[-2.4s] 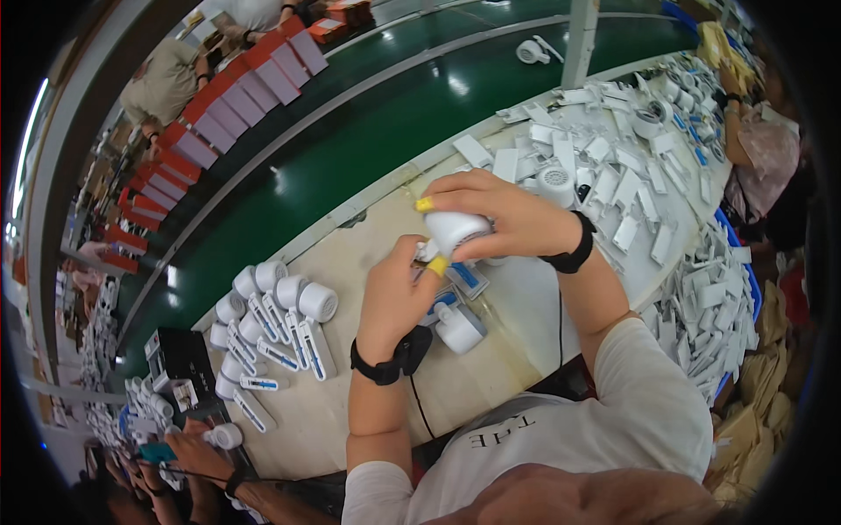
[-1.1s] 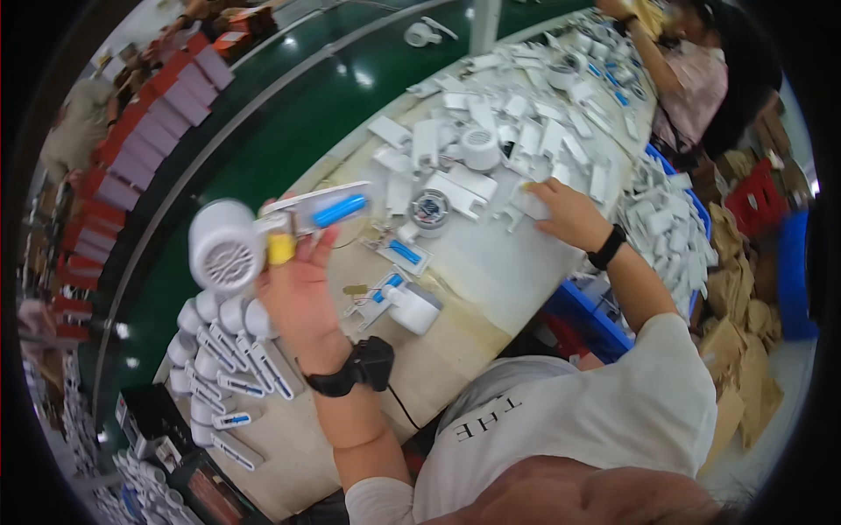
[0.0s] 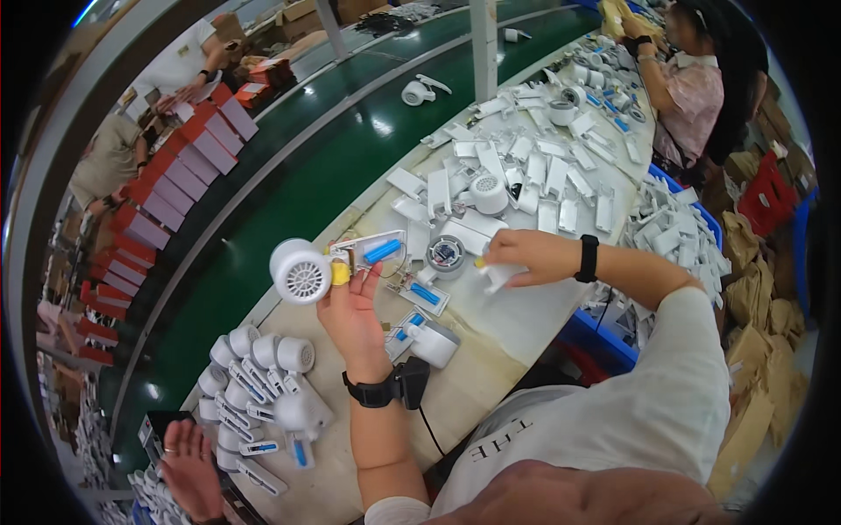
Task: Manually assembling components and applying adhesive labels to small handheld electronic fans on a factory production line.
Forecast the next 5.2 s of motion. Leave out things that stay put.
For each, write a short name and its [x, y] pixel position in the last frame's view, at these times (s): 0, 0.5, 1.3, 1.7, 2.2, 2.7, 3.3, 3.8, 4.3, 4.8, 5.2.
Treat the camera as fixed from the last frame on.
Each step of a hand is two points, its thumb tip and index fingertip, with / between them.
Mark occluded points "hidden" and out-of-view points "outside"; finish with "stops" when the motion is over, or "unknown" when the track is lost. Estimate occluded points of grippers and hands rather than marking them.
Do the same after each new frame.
white handheld fan with blue battery: [335, 262] [353, 265] [400, 274] [394, 274] [294, 465] stops
white handheld fan with blue battery: [297, 425] [297, 425] [297, 425] [297, 425] [297, 425] [354, 414] [373, 360] [406, 284] [389, 285] [405, 305] [402, 294]
white plastic handle cover: [501, 273] [385, 259] [462, 274] [453, 302] hidden hidden hidden hidden hidden hidden hidden
left hand: [339, 264]/[336, 247] [360, 263]/[354, 242] [422, 300]/[385, 274] [402, 317]/[376, 285] [303, 476]/[286, 477] [364, 429]/[333, 416] [339, 363]/[348, 328] [375, 293]/[390, 277] [392, 299]/[382, 289] [420, 310]/[394, 300] [417, 308]/[399, 293]
right hand: [514, 281]/[483, 263] [405, 275]/[381, 237] [475, 276]/[454, 235] [478, 303]/[466, 285] [408, 376]/[374, 375] [388, 368]/[348, 374] [429, 316]/[379, 262] [444, 264]/[412, 197] [431, 274]/[391, 230] [449, 298]/[383, 272] [443, 294]/[376, 250]

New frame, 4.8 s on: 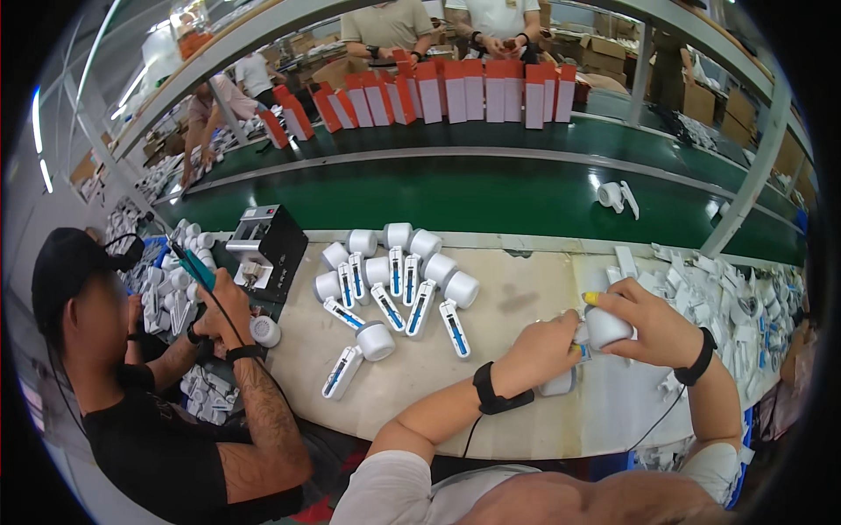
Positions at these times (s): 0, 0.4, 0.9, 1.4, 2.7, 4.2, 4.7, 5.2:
white handheld fan with blue battery: [595, 332] [603, 323] [552, 288] [558, 289] [545, 262] [554, 277] [549, 285] [554, 296]
white plastic handle cover: hidden hidden hidden hidden [673, 372] [583, 310] [570, 308] [570, 315]
left hand: [577, 347]/[568, 326] [583, 344]/[579, 324] [570, 301]/[575, 284] [562, 306]/[564, 281] [524, 273]/[525, 246] [542, 285]/[549, 270] [540, 289]/[551, 274] [555, 306]/[552, 287]
right hand: [612, 355]/[599, 301] [616, 348]/[609, 284] [583, 346]/[588, 316] [573, 328]/[579, 298] [686, 380]/[684, 368] [585, 335]/[594, 289] [575, 331]/[587, 292] [564, 337]/[580, 293]

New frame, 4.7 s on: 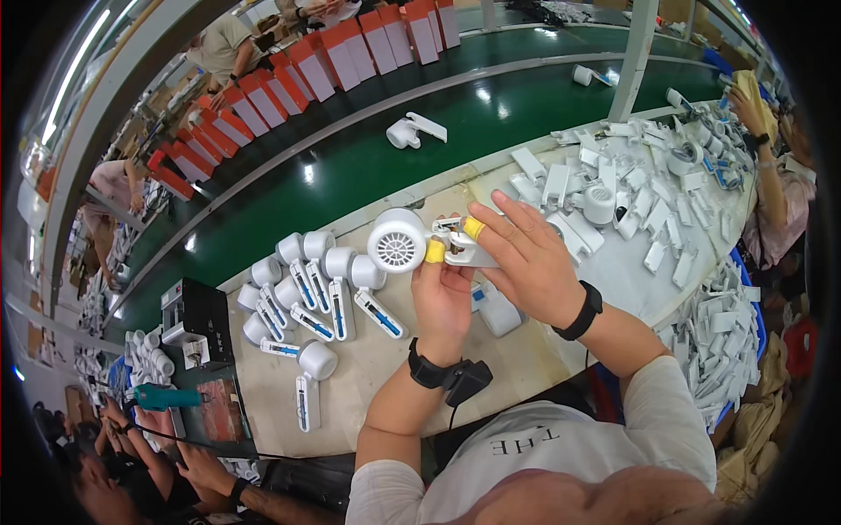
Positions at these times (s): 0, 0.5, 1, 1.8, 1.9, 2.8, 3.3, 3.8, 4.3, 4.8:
white handheld fan with blue battery: [427, 244] [435, 255] [410, 287] [240, 369] [250, 381] [227, 401] stops
white handheld fan with blue battery: [414, 130] [414, 130] [414, 130] [414, 130] [414, 130] [353, 153] [358, 170] [415, 264] [470, 306] [489, 282]
white plastic handle cover: [472, 251] [477, 256] [483, 295] hidden hidden hidden hidden hidden hidden hidden
left hand: [433, 243]/[441, 220] [456, 254]/[446, 235] [441, 292]/[433, 252] [254, 387]/[236, 381] [258, 395]/[243, 391] [471, 331]/[471, 315] [417, 310]/[416, 292] [419, 262]/[444, 239] [442, 247]/[498, 254] [476, 268]/[484, 256]
right hand: [493, 268]/[479, 228] [483, 280]/[473, 231] [510, 314]/[516, 283] [556, 260]/[552, 246] [550, 260]/[547, 247] [383, 168]/[381, 151] [373, 170]/[372, 152] [475, 310]/[449, 288] [512, 320]/[502, 232] [543, 264]/[539, 212]

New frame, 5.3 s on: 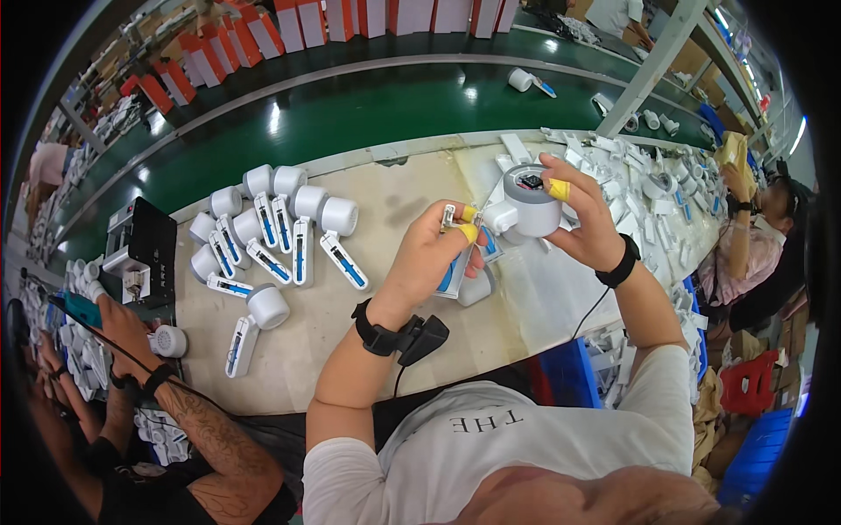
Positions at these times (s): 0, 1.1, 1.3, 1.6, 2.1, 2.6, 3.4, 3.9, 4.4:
white handheld fan with blue battery: [499, 223] [504, 219] [423, 184] [424, 185] [426, 189] [444, 202] [445, 215] [445, 216] [433, 228]
white plastic handle cover: hidden hidden [624, 261] [618, 260] [580, 259] [572, 256] [482, 231] [477, 232] [480, 256]
left hand: [471, 232]/[477, 221] [482, 246]/[485, 240] [410, 199]/[433, 189] [408, 193]/[421, 179] [420, 197]/[425, 178] [439, 208]/[447, 191] [437, 216]/[450, 196] [434, 220]/[447, 197] [433, 232]/[428, 209]
right hand: [536, 229]/[547, 188] [515, 206]/[488, 172] [592, 181]/[590, 178] [621, 262]/[607, 253] [595, 280]/[594, 255] [563, 277]/[573, 239] [486, 253]/[487, 209] [479, 253]/[480, 212] [496, 269]/[498, 238]

